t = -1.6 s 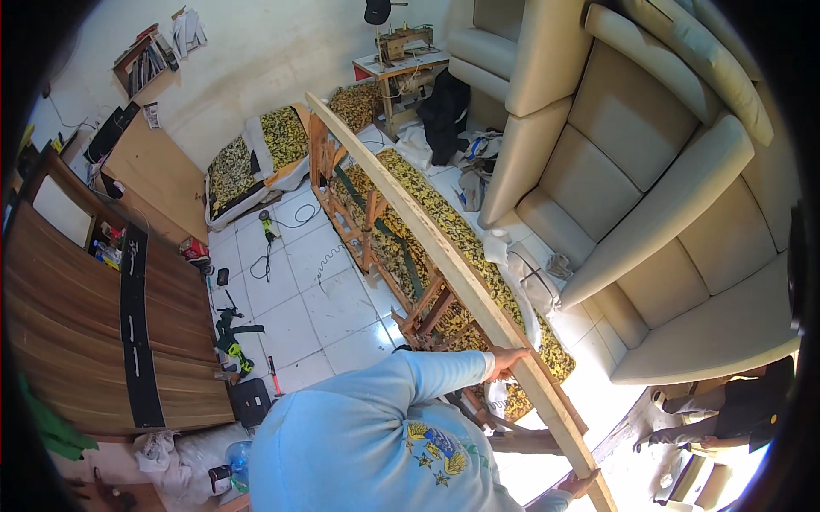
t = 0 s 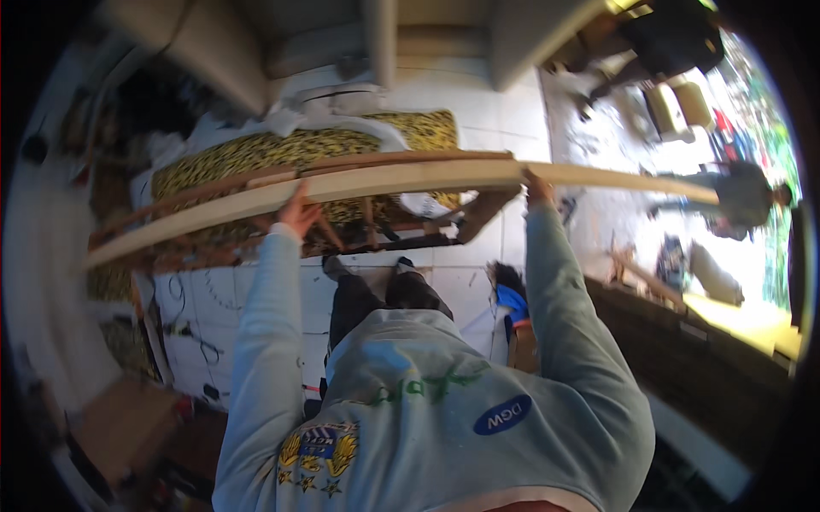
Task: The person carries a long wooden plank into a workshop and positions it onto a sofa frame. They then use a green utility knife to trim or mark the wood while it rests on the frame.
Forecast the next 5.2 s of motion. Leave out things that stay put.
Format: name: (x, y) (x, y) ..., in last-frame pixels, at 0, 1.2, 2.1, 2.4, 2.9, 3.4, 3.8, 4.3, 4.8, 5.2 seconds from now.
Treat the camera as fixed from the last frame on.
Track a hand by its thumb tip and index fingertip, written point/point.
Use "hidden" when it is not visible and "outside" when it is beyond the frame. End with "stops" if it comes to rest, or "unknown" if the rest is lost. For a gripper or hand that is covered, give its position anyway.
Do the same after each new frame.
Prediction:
long pale wooden plank: (416, 175) (488, 191) stops
left hand: (314, 174)/(316, 182) (308, 257)/(305, 271) (369, 338)/(365, 328) (368, 366)/(365, 351) (396, 337)/(391, 319) (408, 330)/(407, 313) (431, 325)/(430, 309) (420, 359)/(414, 345) (437, 422)/(430, 412) (466, 422)/(461, 410)
right hand: (533, 183)/(539, 178) (442, 302)/(456, 300) (372, 427)/(374, 429) (379, 458)/(378, 459) (352, 413)/(349, 412) (331, 401)/(328, 400) (322, 397)/(315, 394) (437, 474)/(435, 474) outside outside

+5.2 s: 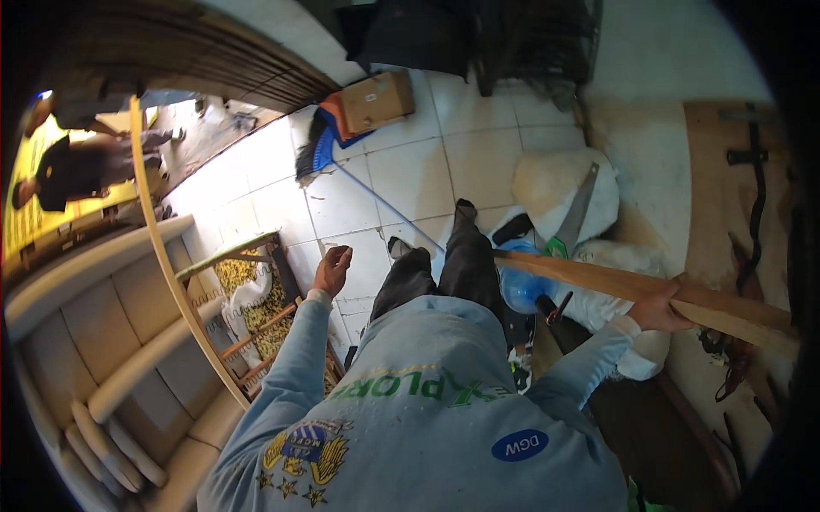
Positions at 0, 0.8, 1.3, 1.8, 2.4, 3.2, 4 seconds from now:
shorter brown wooden plank: (621, 284) (155, 188) (174, 94) (157, 71) (188, 99) stops
hand saw with green handle: (573, 221) (573, 221) (573, 221) (573, 221) (573, 221) (585, 185) (535, 242)
left hand: (350, 253)/(349, 253) (331, 340)/(339, 342) (324, 315)/(334, 317) (288, 301)/(296, 302) (265, 269)/(271, 271) (299, 311)/(298, 310) (343, 350)/(342, 349)
right hand: (684, 273)/(700, 298) (114, 133)/(128, 66) (129, 94)/(141, 54) (145, 91)/(156, 43) (386, 211)/(407, 199) (590, 179)/(601, 186) (548, 212)/(549, 207)

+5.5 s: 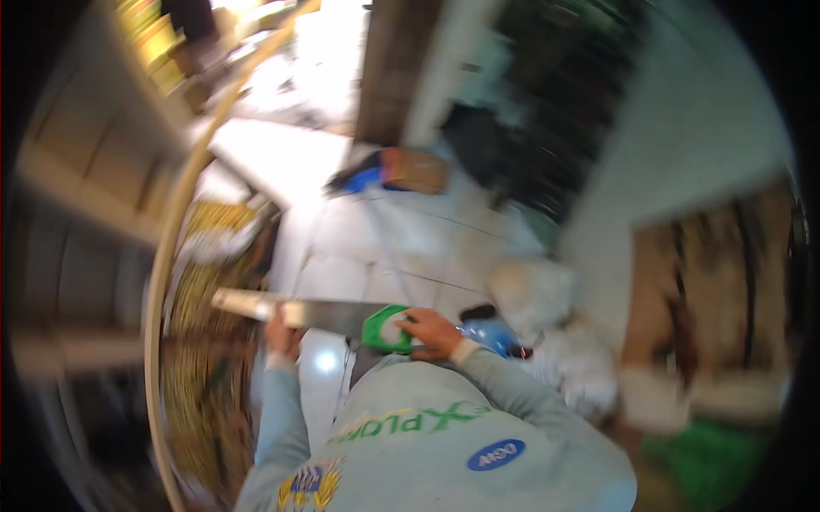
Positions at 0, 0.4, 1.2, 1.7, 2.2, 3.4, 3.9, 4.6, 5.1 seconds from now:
long pale wooden plank: (167, 250) (167, 250) (167, 250) (167, 250) (167, 250) outside (168, 504) outside (158, 511)
hand saw with green handle: (327, 317) (334, 412) (365, 360) (316, 409) (238, 434) outside outside outside outside
left hand: (279, 305)/(290, 303) (307, 417)/(319, 408) (362, 490)/(361, 487) outside outside outside outside outside outside
right hand: (415, 353)/(399, 322) (407, 372)/(403, 368) (366, 342)/(368, 335) (331, 398)/(332, 390) (259, 422)/(257, 411) outside outside outside outside

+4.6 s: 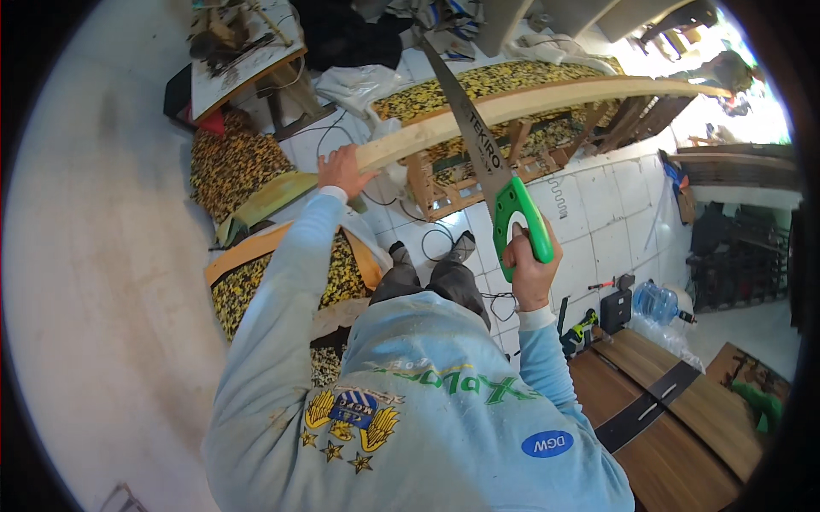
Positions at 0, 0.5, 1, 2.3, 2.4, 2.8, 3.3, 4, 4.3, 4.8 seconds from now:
long pale wooden plank: (564, 95) (569, 91) (547, 97) stops
hand saw with green handle: (487, 156) (479, 181) (392, 162) (420, 221) (418, 222) (408, 198) (408, 222) (429, 226) (432, 237) (424, 218)
left hand: (376, 173)/(356, 147) (373, 159)/(359, 142) (369, 147)/(359, 147) (375, 143)/(356, 146) (374, 143)/(357, 145) (374, 144)/(358, 146) (370, 138)/(355, 141) (374, 138)/(357, 141) (372, 141)/(354, 144) (375, 146)/(358, 149)
right hand: (521, 227)/(523, 210) (508, 251)/(512, 226) (413, 213)/(416, 183) (449, 285)/(448, 253) (448, 285)/(447, 253) (438, 264)/(438, 234) (443, 294)/(441, 258) (458, 290)/(458, 259) (455, 299)/(455, 266) (452, 277)/(452, 248)

